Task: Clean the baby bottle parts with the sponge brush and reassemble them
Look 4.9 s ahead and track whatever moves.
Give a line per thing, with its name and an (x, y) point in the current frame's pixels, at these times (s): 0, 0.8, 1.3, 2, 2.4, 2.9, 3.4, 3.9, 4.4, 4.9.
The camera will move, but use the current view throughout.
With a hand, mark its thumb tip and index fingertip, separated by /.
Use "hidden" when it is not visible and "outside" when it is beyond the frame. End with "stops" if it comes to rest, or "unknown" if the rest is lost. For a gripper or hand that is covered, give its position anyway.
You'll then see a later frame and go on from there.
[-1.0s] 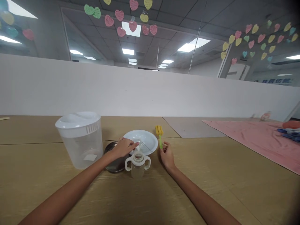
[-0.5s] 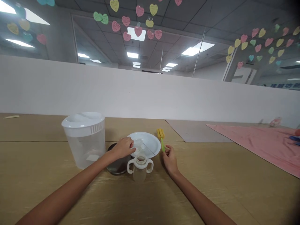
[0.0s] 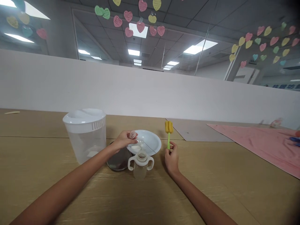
yellow sponge brush with green handle: (169, 133) (158, 132) (148, 137) (153, 135) (152, 135) (150, 136) (145, 146) (149, 141) (157, 134) (155, 135)
bottle straw with white weight: (133, 135) (139, 130) (134, 133) hidden hidden hidden hidden hidden (109, 158) (109, 158)
left hand: (138, 142)/(138, 137) (138, 134)/(139, 138) (133, 135)/(130, 141) unknown
right hand: (168, 149)/(170, 142) (163, 149)/(160, 143) (159, 151)/(157, 146) (161, 149)/(159, 146) (161, 149)/(158, 147) (159, 150)/(158, 148) (157, 154)/(154, 152) (159, 152)/(156, 149) (163, 148)/(161, 146) (162, 149)/(159, 147)

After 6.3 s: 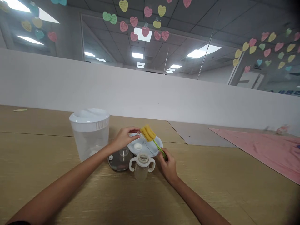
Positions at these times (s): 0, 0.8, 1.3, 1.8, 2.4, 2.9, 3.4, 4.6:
yellow sponge brush with green handle: (152, 139) (153, 138) (152, 138) (152, 139) (151, 140) (151, 141) (149, 143) (158, 135)
white bottle collar with nipple: (138, 147) (138, 147) (138, 147) (137, 140) (136, 133) (136, 131) (137, 134) hidden
translucent bottle insert disc: (138, 132) (127, 137) (124, 161) (125, 161) (125, 161) (125, 161) (125, 161) hidden
left hand: (141, 136)/(141, 130) (123, 140)/(127, 138) (124, 159)/(124, 155) (139, 146)/(138, 151) (140, 134)/(138, 130) (140, 134)/(138, 132) (138, 140)/(141, 130) (138, 163)/(149, 149)

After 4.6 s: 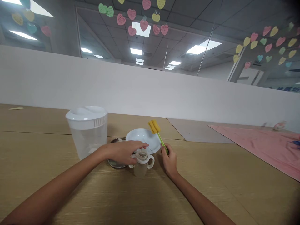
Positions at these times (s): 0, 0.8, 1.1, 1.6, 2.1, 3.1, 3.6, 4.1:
yellow sponge brush with green handle: (157, 133) (151, 138) (146, 141) (148, 143) (164, 131) (162, 140) (163, 143) (163, 143)
baby bottle with two handles: (141, 163) (131, 127) (129, 122) (140, 131) (129, 124) (143, 165) stops
left hand: (137, 160)/(148, 146) (134, 129)/(138, 118) (132, 127)/(139, 122) (143, 140)/(150, 138) (132, 127)/(136, 119) (135, 137)/(136, 137) (123, 142)/(120, 147) unknown
right hand: (163, 147)/(160, 146) (160, 153)/(158, 149) (156, 155)/(152, 150) (155, 154)/(153, 149) (167, 146)/(166, 142) (161, 148)/(161, 144) (154, 155)/(149, 151) (161, 151)/(156, 148)

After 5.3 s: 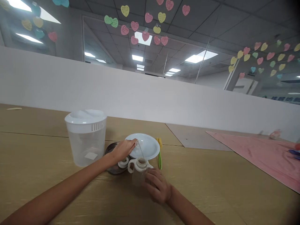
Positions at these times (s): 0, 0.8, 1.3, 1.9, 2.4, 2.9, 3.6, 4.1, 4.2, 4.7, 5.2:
bottle straw with white weight: (136, 143) (137, 143) (136, 143) (136, 143) (136, 144) (136, 144) (139, 143) (142, 145) (142, 146) (138, 139) (139, 137)
thin wire straw brush: (142, 153) (143, 153) (144, 152) (143, 153) (143, 154) (145, 152) (146, 154) stops
left hand: (136, 144)/(136, 145) (136, 144)/(138, 144) (135, 144)/(137, 143) (134, 145)/(137, 143) (134, 145)/(138, 143) (133, 145)/(137, 143) (136, 146)/(140, 146) (141, 149)/(145, 148) (142, 150)/(146, 149) (144, 152)/(146, 152) (139, 147)/(145, 148)
right hand: (149, 187)/(143, 187) (154, 183)/(146, 176) (155, 181)/(148, 175) (155, 183)/(147, 176) (155, 181)/(148, 175) (156, 175)/(150, 172) (154, 176)/(147, 172) (153, 175)/(147, 172) (154, 174)/(148, 171) (154, 168)/(147, 165) (153, 174)/(147, 167)

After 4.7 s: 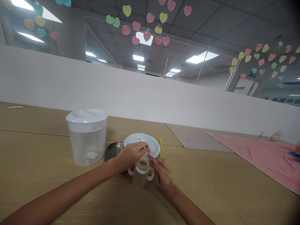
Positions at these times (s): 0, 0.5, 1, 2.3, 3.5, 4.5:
bottle straw with white weight: (139, 139) (140, 138) (142, 130) (138, 142) hidden hidden
left hand: (144, 152)/(147, 152) (140, 147)/(146, 148) (141, 146)/(147, 147) (136, 145)/(142, 146) (133, 145)/(133, 147) (146, 151)/(144, 156)
right hand: (154, 168)/(148, 165) (154, 175)/(148, 168) (151, 172)/(146, 167) (155, 170)/(149, 168) (161, 160)/(157, 159) (156, 156)/(153, 155)

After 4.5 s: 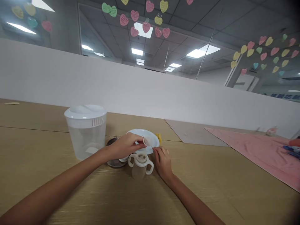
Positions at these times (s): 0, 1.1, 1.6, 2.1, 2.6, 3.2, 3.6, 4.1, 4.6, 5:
white bottle collar with nipple: (123, 159) (120, 151) (149, 147) (156, 151) (155, 153) (160, 148) (154, 152) (145, 152) stops
thin wire straw brush: (151, 148) (145, 144) hidden hidden hidden hidden hidden hidden hidden hidden
translucent bottle insert disc: (146, 142) (143, 157) (143, 157) (143, 157) (143, 157) (143, 157) hidden hidden hidden hidden
left hand: (146, 145)/(144, 150) (121, 146)/(120, 148) (141, 146)/(145, 145) (148, 152)/(153, 152) (147, 146)/(151, 148) (149, 146)/(152, 146) (144, 169)/(153, 139) (145, 166)/(153, 140) (145, 167)/(146, 149) (144, 167)/(145, 150)
right hand: (156, 151)/(152, 150) (155, 151)/(153, 149) (155, 160)/(157, 146) (152, 157)/(159, 146) (153, 159)/(160, 148) (158, 154)/(162, 142) (153, 159)/(160, 150) (145, 157)/(148, 148) (147, 162)/(149, 152) (149, 156)/(149, 151)

